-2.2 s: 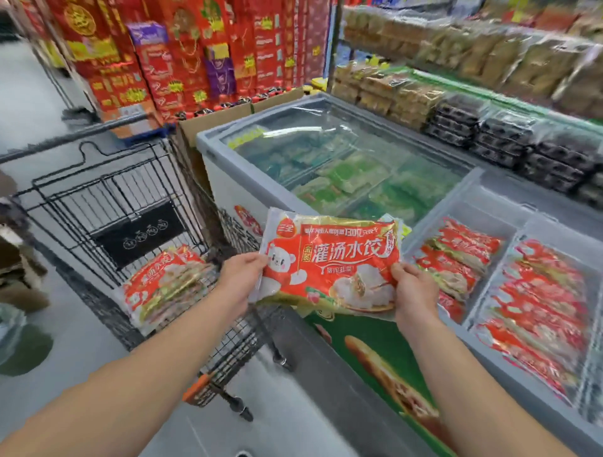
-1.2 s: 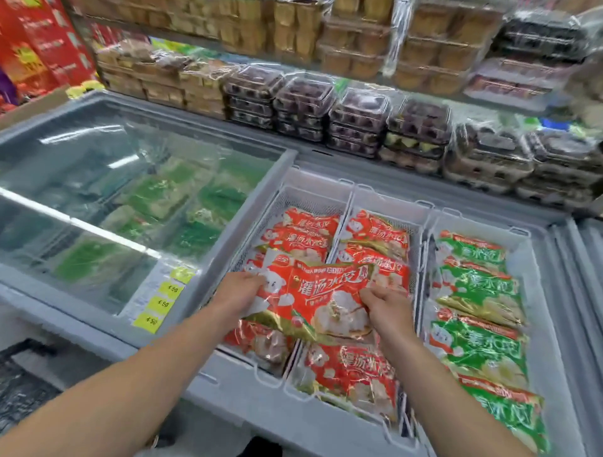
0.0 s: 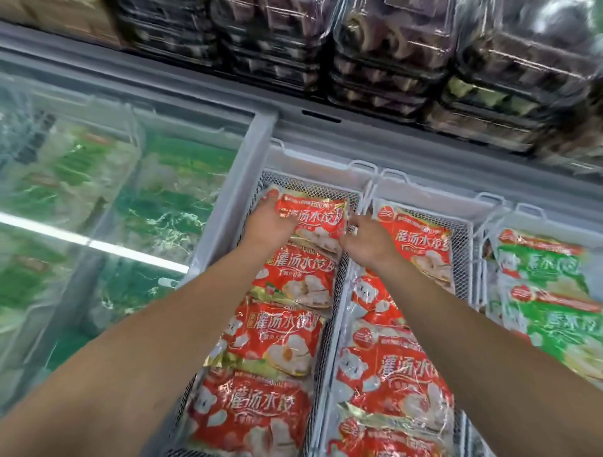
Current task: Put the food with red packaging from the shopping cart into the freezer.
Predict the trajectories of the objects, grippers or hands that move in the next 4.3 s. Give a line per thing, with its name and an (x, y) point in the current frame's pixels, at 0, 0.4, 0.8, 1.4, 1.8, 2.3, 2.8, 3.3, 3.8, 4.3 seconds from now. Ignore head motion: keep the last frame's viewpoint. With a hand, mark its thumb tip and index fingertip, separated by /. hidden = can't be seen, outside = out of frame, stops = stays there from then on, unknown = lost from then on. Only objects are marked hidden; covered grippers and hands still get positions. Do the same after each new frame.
left hand: (295, 217)/(277, 189) (285, 318)/(270, 283) outside outside unknown
right hand: (340, 234)/(348, 221) (345, 334)/(351, 304) outside outside outside outside outside outside outside outside

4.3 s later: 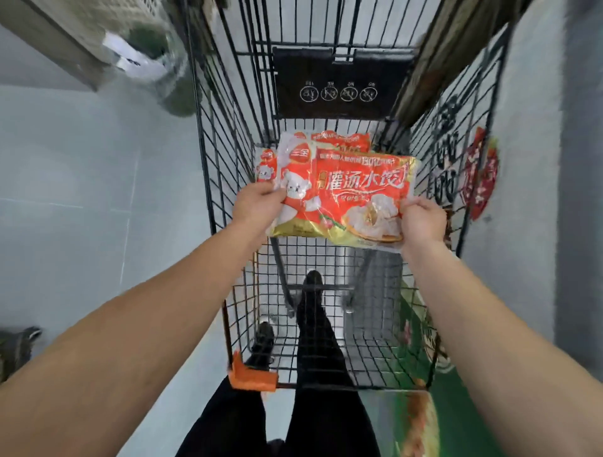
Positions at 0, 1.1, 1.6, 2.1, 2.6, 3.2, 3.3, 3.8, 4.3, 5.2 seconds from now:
red dumpling bag with gold edge: (346, 196) outside outside outside outside outside stops
left hand: (287, 190)/(289, 191) outside outside outside outside outside outside outside (145, 453)/(163, 399) (308, 213)/(300, 197)
right hand: (402, 208)/(398, 203) outside outside outside outside outside outside outside outside/(295, 434) (355, 227)/(365, 208)

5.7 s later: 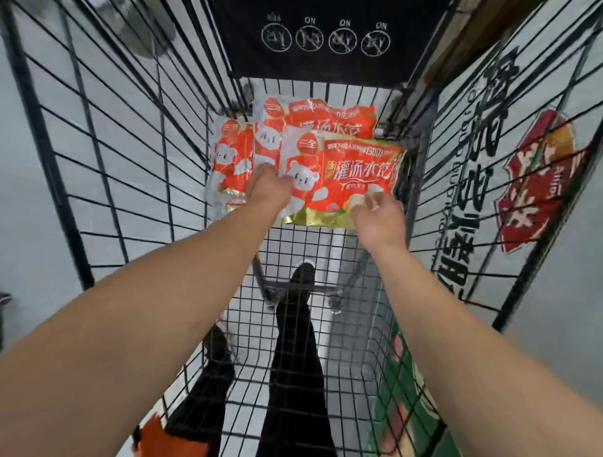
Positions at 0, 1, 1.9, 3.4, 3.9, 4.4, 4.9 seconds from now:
red dumpling bag with gold edge: (341, 179) (294, 246) outside outside outside stops
left hand: (290, 176)/(276, 173) (201, 229)/(203, 234) outside outside outside outside outside
right hand: (358, 206)/(369, 198) (380, 269)/(367, 273) outside outside outside outside outside

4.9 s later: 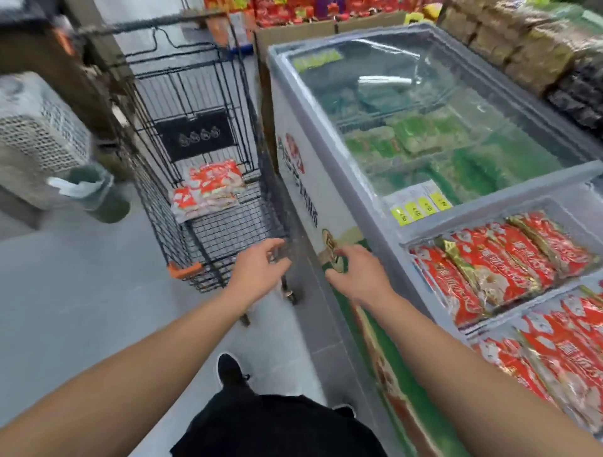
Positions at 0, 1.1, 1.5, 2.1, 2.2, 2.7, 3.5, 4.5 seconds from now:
red dumpling bag with clear edge: (215, 178) (215, 178) (213, 178) (224, 194) (223, 193) (212, 178) (270, 203) (501, 349)
left hand: (287, 259)/(284, 241) (166, 164)/(161, 163) (187, 168)/(182, 173) (186, 186)/(188, 187) (185, 183)/(186, 185) (164, 166)/(165, 164) (203, 177)/(203, 179) (464, 294)/(467, 296)
right hand: (330, 270)/(336, 252) (212, 163)/(218, 160) (223, 166)/(229, 166) (239, 177)/(238, 178) (239, 177)/(236, 175) (233, 152)/(227, 151) (305, 196)/(303, 199) (599, 412)/(599, 404)

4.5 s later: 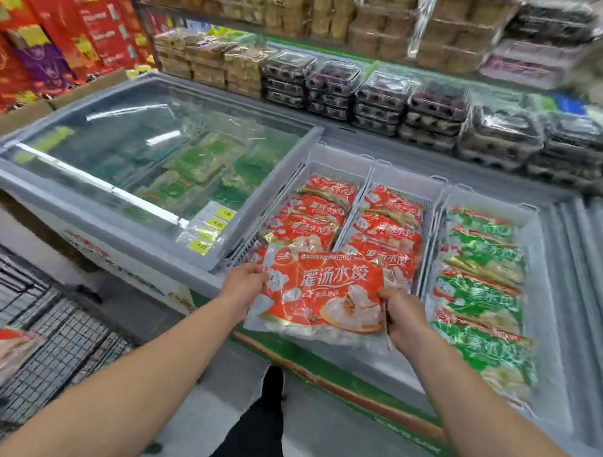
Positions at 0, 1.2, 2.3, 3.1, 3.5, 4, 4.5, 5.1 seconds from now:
red dumpling bag with clear edge: (320, 294) (324, 195) (320, 201) stops
red dumpling bag with clear edge: (13, 347) (13, 347) (13, 347) (13, 347) (13, 347) (13, 347) outside (35, 356)
left hand: (268, 277)/(270, 277) (315, 184)/(314, 182) (223, 267)/(211, 249) outside outside outside outside outside
right hand: (372, 293)/(370, 289) (336, 194)/(343, 196) (264, 270)/(271, 251) outside outside outside (3, 347)/(12, 341) (41, 329)/(54, 327)

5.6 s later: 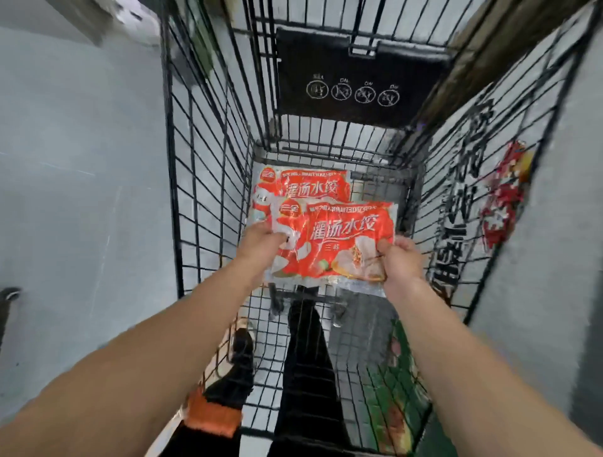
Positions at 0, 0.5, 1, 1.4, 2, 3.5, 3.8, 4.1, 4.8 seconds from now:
red dumpling bag with clear edge: (332, 243) (368, 411) outside outside outside outside outside outside hidden
left hand: (284, 238)/(290, 232) (253, 380)/(263, 395) outside outside outside outside outside outside outside/(166, 425)
right hand: (376, 245)/(381, 242) outside outside outside outside outside outside outside outside

